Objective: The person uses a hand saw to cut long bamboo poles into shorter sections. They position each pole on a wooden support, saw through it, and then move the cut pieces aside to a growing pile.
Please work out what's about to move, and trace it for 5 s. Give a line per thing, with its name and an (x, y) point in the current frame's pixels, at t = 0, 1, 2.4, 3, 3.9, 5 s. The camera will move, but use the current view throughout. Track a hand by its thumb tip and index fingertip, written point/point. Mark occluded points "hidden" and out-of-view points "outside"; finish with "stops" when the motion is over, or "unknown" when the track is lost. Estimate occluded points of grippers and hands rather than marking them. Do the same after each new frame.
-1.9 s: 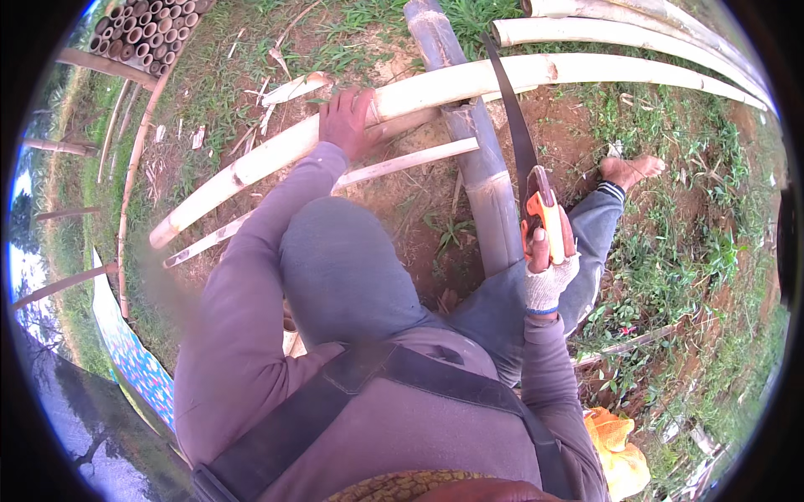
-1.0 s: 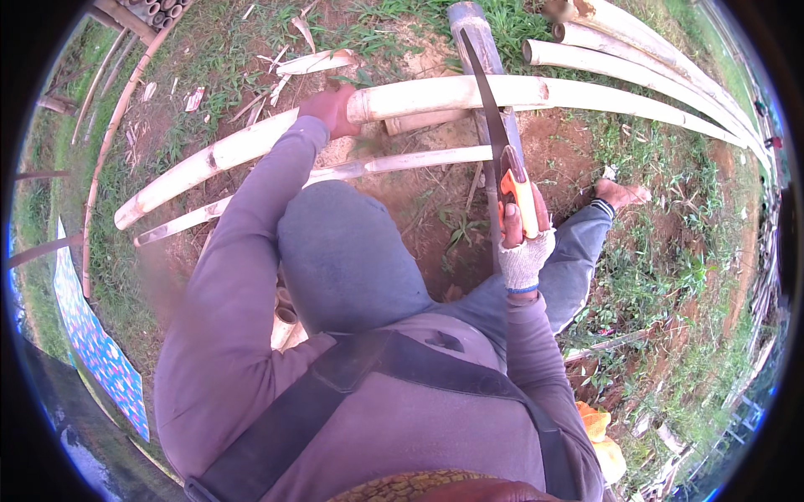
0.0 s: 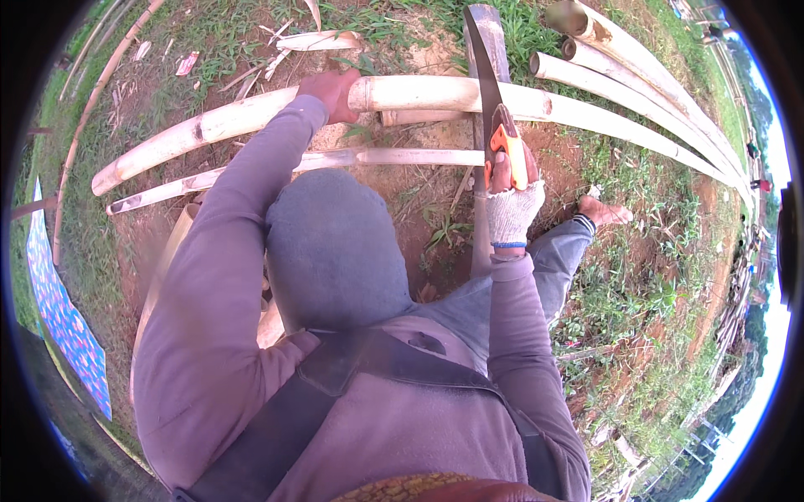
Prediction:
hand saw with orange handle: (496, 110) (497, 106) (501, 190) (499, 150) (499, 197) (496, 201)
left hand: (352, 116)/(353, 77) (355, 114)/(355, 77) (386, 111)/(391, 81) stops
right hand: (503, 155)/(519, 141) (505, 152)/(518, 138) (494, 255)/(506, 254) (502, 206)/(509, 210) (497, 268)/(504, 273) (494, 265)/(499, 270)

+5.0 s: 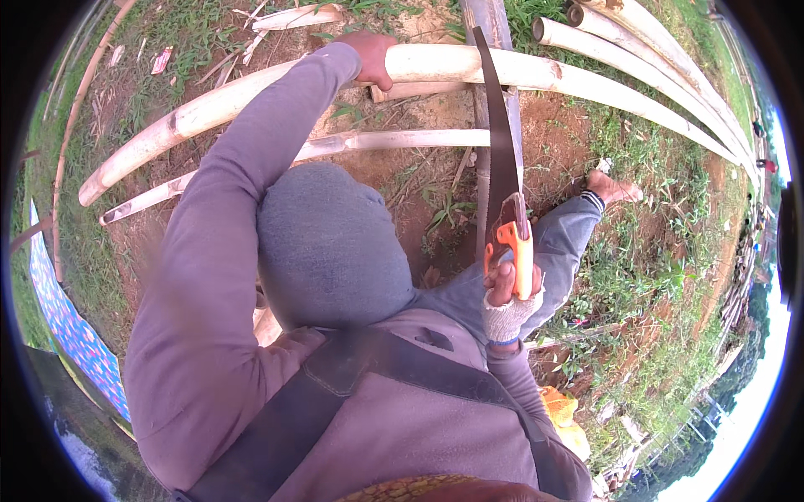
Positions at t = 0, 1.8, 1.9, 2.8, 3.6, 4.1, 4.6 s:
hand saw with orange handle: (506, 186) (501, 83) (505, 124) (514, 130) (499, 91) (498, 103) (496, 133)
right hand: (504, 257)/(508, 260) (498, 142)/(511, 145) (502, 190)/(513, 192) (535, 191)/(541, 184) (512, 156)/(520, 151) (503, 167)/(512, 164) (501, 197)/(512, 190)

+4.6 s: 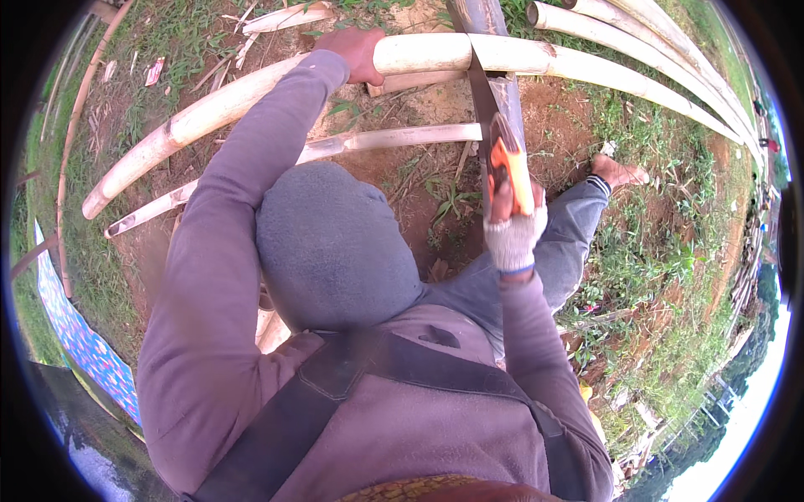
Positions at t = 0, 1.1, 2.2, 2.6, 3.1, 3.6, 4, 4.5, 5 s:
hand saw with orange handle: (494, 119) (482, 80) (473, 69) (477, 112) (474, 104) (473, 90) (473, 119) (482, 134) (492, 188)
long bamboo pole: (460, 51) (475, 49) (473, 46) (470, 48) (470, 47) (472, 48) (467, 46) (467, 48) (600, 75)
left hand: (378, 78)/(376, 44) (376, 81)/(377, 45) (373, 80)/(375, 44) (369, 82)/(370, 45) (369, 82)/(372, 44) (369, 82)/(372, 42) (365, 81)/(365, 44) (366, 86)/(368, 46) (362, 158)/(372, 99)
right hand: (503, 184)/(514, 177) (493, 131)/(501, 131) (484, 116)/(491, 122) (485, 167)/(494, 168) (479, 163)/(489, 161) (483, 154)/(490, 157) (478, 181)/(489, 178) (497, 198)/(507, 191) (482, 154)/(485, 135)

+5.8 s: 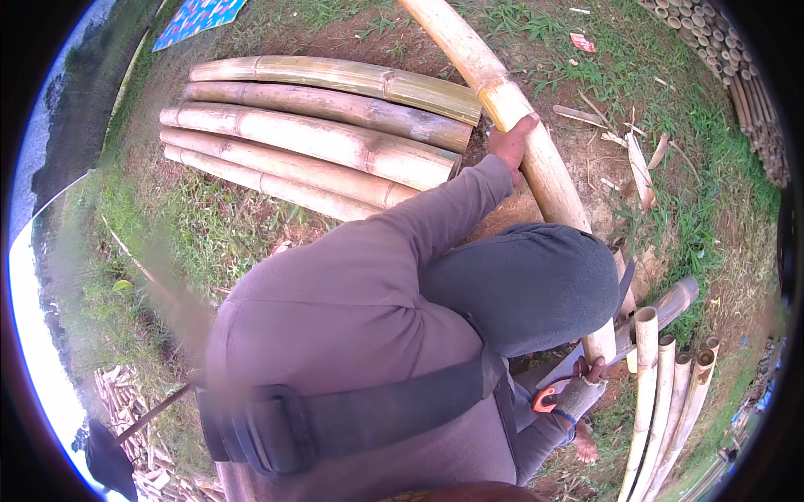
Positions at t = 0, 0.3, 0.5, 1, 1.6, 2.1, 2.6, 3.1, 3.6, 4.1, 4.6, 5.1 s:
hand saw with orange handle: (565, 373) (565, 373) (565, 373) (565, 373) (569, 342) (580, 405) (567, 402) (575, 401) (599, 399) stops
long bamboo pole: (644, 395) (644, 395) (644, 395) (644, 395) (644, 395) (646, 408) (651, 386) (631, 284) (623, 253) (617, 251) (609, 200) (609, 200)
short thick bamboo section: (521, 125) (413, 101) (358, 110) (345, 108) hidden hidden hidden hidden hidden hidden hidden hidden
thin bamboo measuring strip: (592, 256) (592, 256) (592, 256) (592, 256) (592, 256) (592, 256) (592, 256) (592, 256) (582, 215) (566, 217) (548, 189) (581, 155)
left hand: (531, 115)/(522, 113) (396, 70)/(388, 88) (388, 86)/(345, 79) (456, 157)/(462, 115) (544, 178)/(558, 157) (632, 322)/(660, 311) (627, 250)/(657, 247) (541, 30)/outside (575, 200)/(605, 182) (557, 146)/(583, 131) (526, 214)/(543, 203) (551, 156)/(568, 149)
right hand: (606, 359)/(593, 353) (610, 260)/(598, 255) (571, 195)/(564, 196) (558, 339)/(553, 334) (567, 376)/(563, 386) (564, 417)/(552, 402) (551, 399)/(542, 393) (554, 390)/(549, 393) (576, 323)/(600, 319) (564, 346)/(578, 340) (563, 348)/(572, 351) (600, 314)/(618, 301)

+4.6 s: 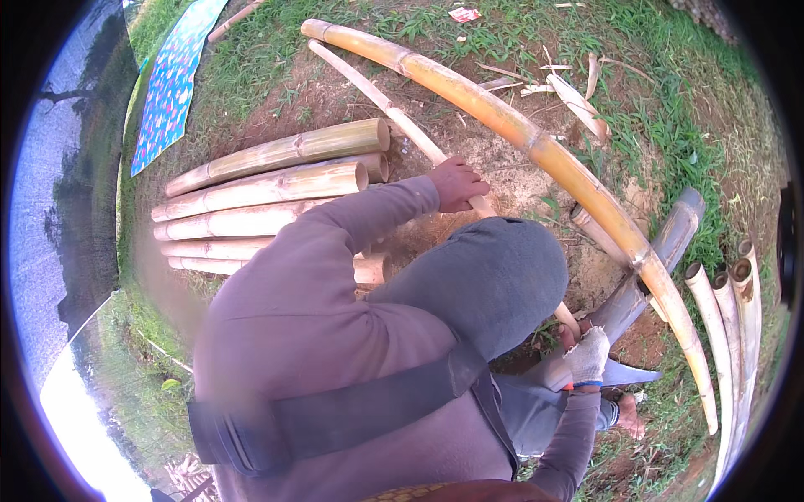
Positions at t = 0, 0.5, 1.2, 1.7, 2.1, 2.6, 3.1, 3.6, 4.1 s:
hand saw with orange handle: (618, 374) (618, 374) (618, 374) (618, 374) (618, 374) (618, 374) (618, 374) (606, 369) (604, 355)
long bamboo pole: (553, 157) (553, 157) (553, 157) (553, 157) (572, 183) (562, 172) (598, 209) (648, 263) (644, 253)
thin bamboo measuring strip: (459, 179) (476, 130) (508, 144) (526, 151) (513, 119) (505, 113) (553, 152) (574, 158) (555, 141)
left hand: (470, 209)/(482, 191) (464, 143)/(478, 128) (450, 112)/(467, 95) (454, 104)/(469, 90) (466, 104)/(479, 87) (482, 119)/(499, 94) (553, 187)/(586, 163) (546, 172)/(574, 148) (549, 176)/(576, 150)
right hand: (561, 331)/(574, 329) (587, 280)/(601, 257) (579, 230)/(594, 215) (585, 222)/(599, 212) (597, 215)/(610, 201) (600, 212)/(613, 199) (604, 227)/(624, 217) (576, 367)/(570, 372) (572, 362)/(566, 363)

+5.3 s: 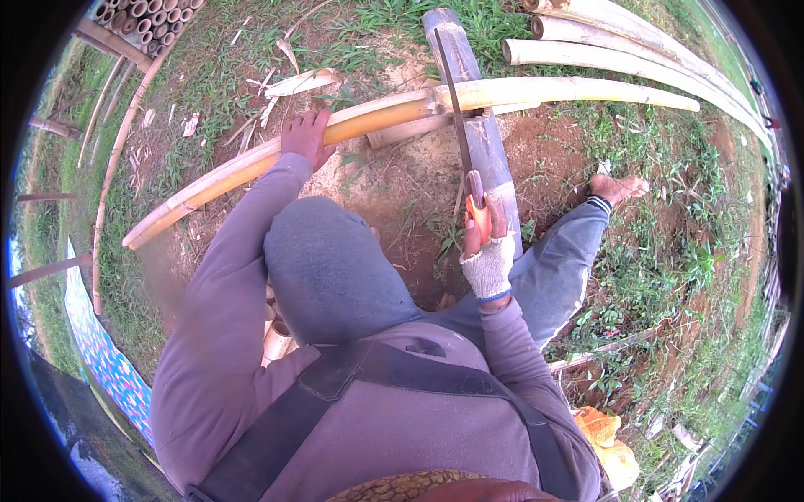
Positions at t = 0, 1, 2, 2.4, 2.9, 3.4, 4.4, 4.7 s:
hand saw with orange handle: (467, 163) (469, 162) (550, 205) stops
thin bamboo measuring strip: (289, 142) (287, 143) (234, 55) (512, 64) (491, 130) (512, 141) (469, 66) (481, 71)
left hand: (332, 147)/(326, 110) (331, 148)/(325, 112) (238, 60)/(235, 48) (513, 91)/(504, 51) (298, 189)/(300, 135) (339, 181)/(329, 148) (482, 64)/(476, 55) (500, 73)/(489, 65)
right hand: (473, 221)/(490, 195) (477, 208)/(491, 183) (439, 218)/(452, 194) (346, 148)/(340, 131) (632, 121)/(613, 116) (661, 149)/(647, 147) (563, 217)/(576, 217) (563, 218)/(575, 218)

